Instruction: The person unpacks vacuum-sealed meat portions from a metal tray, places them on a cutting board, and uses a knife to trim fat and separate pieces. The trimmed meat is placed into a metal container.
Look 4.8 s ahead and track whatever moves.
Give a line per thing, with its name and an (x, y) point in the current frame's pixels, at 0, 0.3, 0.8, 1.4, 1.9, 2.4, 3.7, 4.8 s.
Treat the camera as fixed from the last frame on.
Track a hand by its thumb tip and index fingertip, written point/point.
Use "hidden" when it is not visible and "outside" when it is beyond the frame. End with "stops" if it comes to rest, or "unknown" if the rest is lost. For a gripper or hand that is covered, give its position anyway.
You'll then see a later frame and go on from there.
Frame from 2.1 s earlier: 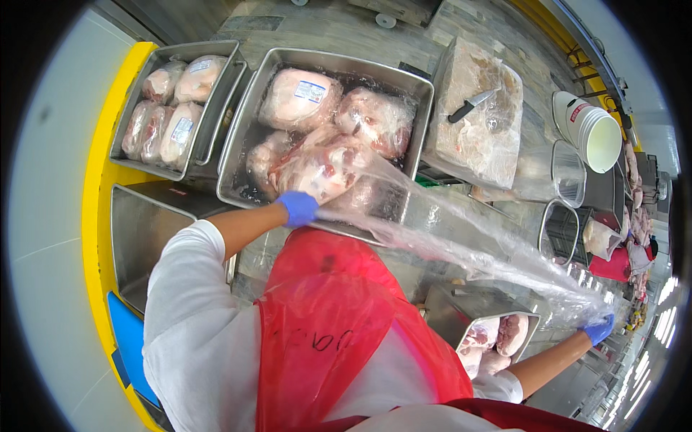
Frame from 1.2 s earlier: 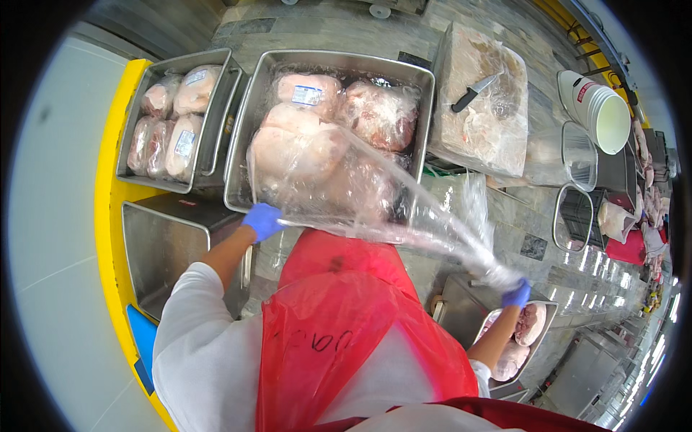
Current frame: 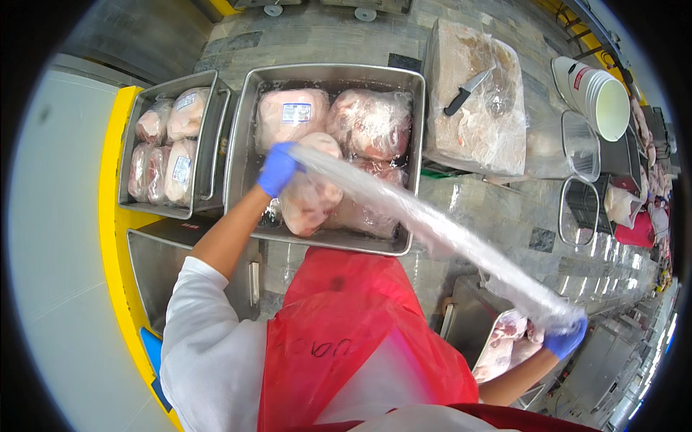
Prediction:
large raw pork leg: (313, 186) (314, 181) (330, 180) (330, 180) (330, 180) (287, 177) (302, 178) (310, 170)
clear plastic wrap: (438, 227) (453, 185) (397, 226) (410, 212) (397, 216) (320, 100) (389, 140) (384, 201)
left hand: (302, 154)/(308, 158) (297, 135)/(305, 131) (362, 191)/(371, 187) (402, 214)/(412, 194) (339, 222)/(342, 213) (258, 149)/(263, 150) (366, 109)/(360, 107) (342, 221)/(335, 222)
right hand: (577, 319)/(576, 311) (577, 292)/(582, 286) (437, 230)/(457, 213) (396, 221)/(393, 214) (409, 221)/(406, 210) (370, 95)/(366, 85) (429, 138)/(425, 134) (436, 223)/(434, 217)

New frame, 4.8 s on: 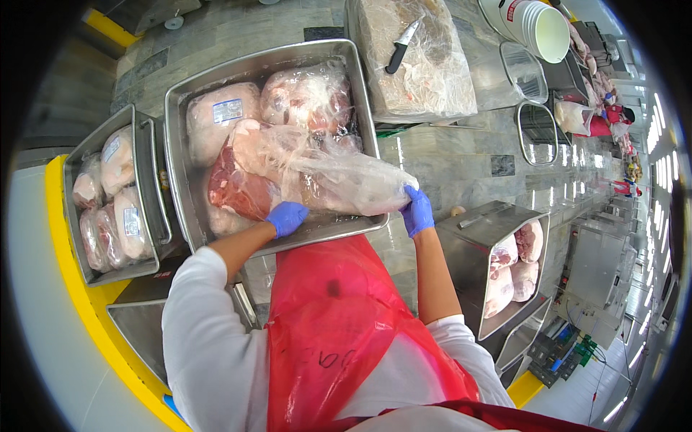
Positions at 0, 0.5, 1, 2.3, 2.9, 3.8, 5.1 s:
large raw pork leg: (259, 171) (259, 171) (253, 175) (306, 185) (444, 124) (439, 70) (439, 68)
clear plastic wrap: (346, 178) (351, 153) (346, 165) (327, 195) (399, 117) (433, 134) (504, 94)
left hand: (309, 212)/(302, 215) (307, 78)/(293, 78) (282, 164)/(252, 134) (292, 167)/(284, 183) (478, 29)/(453, 51) (479, 24)/(457, 7) (548, 88)/(528, 58)
right hand: (406, 184)/(400, 178) (418, 157)/(411, 151) (384, 187)/(380, 187) (356, 201)/(365, 192) (419, 160)/(399, 159) (471, 96)/(456, 106) (505, 122)/(491, 90)

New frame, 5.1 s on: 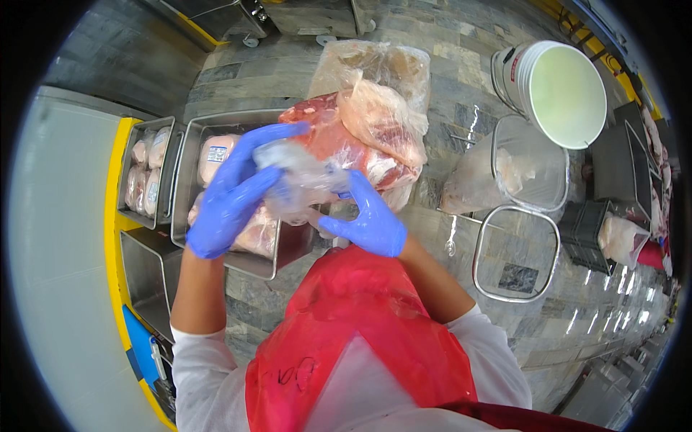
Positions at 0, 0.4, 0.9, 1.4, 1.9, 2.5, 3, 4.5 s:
large raw pork leg: (362, 135) (362, 135) (362, 135) (362, 135) (345, 152) (344, 162) (343, 160) (360, 170)
clear plastic wrap: (303, 181) (379, 170) (394, 181) (392, 122) stops
black-handled knife: hidden hidden hidden (305, 95) (249, 126) (274, 110) (323, 58) (294, 93)
left hand: (291, 172)/(296, 128) (291, 89)/(290, 91) (316, 154)/(320, 145) (290, 112)/(292, 102) (220, 153)/(229, 131) (239, 122)/(256, 102) (271, 87)/(305, 72) (265, 118)/(279, 99)
right hand: (322, 218)/(329, 174) (405, 163)/(405, 154) (413, 174)/(416, 153) (402, 141)/(416, 114) (389, 107)/(396, 98) (406, 105)/(410, 97) (403, 105)/(410, 91) (420, 100)/(424, 89)

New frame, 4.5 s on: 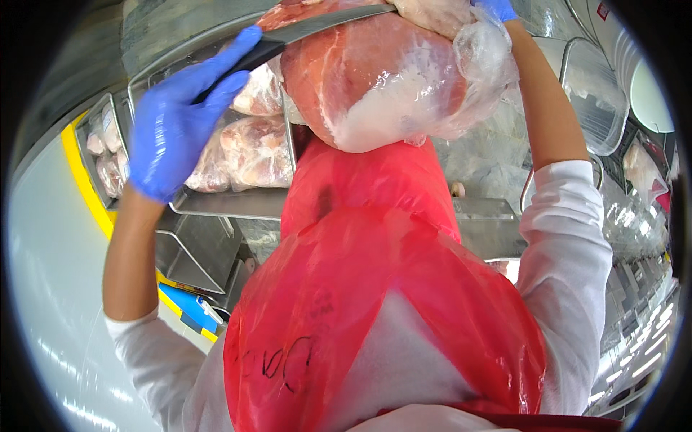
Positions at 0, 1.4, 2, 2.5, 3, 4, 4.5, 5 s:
large raw pork leg: (378, 65) (348, 64) (356, 76) (367, 68) (360, 74) (377, 55) (367, 64) (384, 64)
black-handled knife: (290, 36) (345, 45) (337, 83) (249, 48) (305, 29) (265, 36) outside (297, 11)
left hand: (235, 79)/(246, 35) (293, 112)/(309, 38) (316, 147)/(310, 104) (191, 97)/(196, 56) (258, 76)/(273, 27) (229, 80)/(237, 32) outside (260, 45)/(266, 4)

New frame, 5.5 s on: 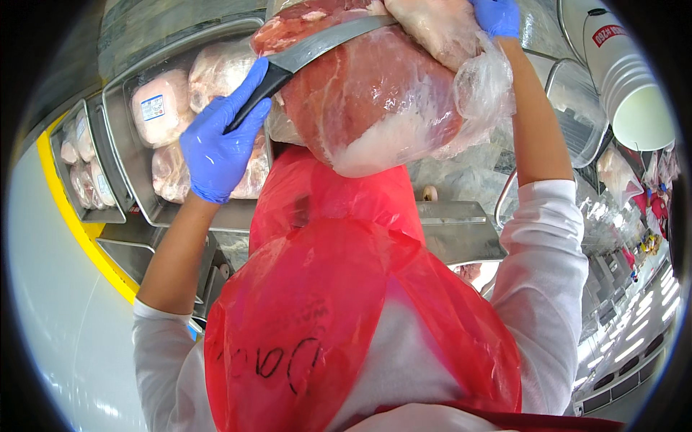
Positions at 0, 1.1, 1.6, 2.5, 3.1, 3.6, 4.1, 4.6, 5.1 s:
large raw pork leg: (368, 81) (378, 63) (382, 70) (389, 67) (397, 64) (401, 58) (420, 45) (426, 42) (414, 45)
black-handled knife: (294, 59) (310, 3) (305, 28) (265, 77) (218, 74) (279, 60) (267, 57) (190, 65) (266, 32)
left hand: (265, 105)/(257, 68) (274, 30)/outside (271, 62)/(271, 29) (231, 132)/(237, 86) (191, 121)/(199, 72) (258, 109)/(253, 69) (250, 101)/(244, 61) (192, 66)/(195, 25) (248, 70)/(244, 38)

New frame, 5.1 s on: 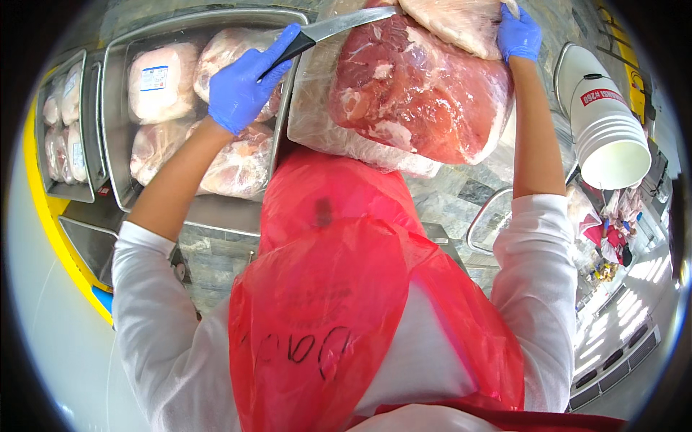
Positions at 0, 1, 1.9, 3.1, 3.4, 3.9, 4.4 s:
large raw pork leg: (424, 78) (451, 78) (422, 79) (427, 82) (412, 62) (408, 56) (410, 57)
black-handled knife: (317, 33) (239, 82) outside (318, 64) (280, 66) (254, 81) (288, 80)
left hand: (286, 64)/(297, 31) (241, 85)/(243, 46) outside (299, 98)/(293, 67) (256, 104)/(252, 73) (241, 128)/(233, 100) (267, 119)/(264, 85)
right hand: (505, 6)/(499, 4) outside (497, 30)/(496, 29) (491, 4)/outside outside (382, 27)/(405, 16) (445, 32)/(476, 34)

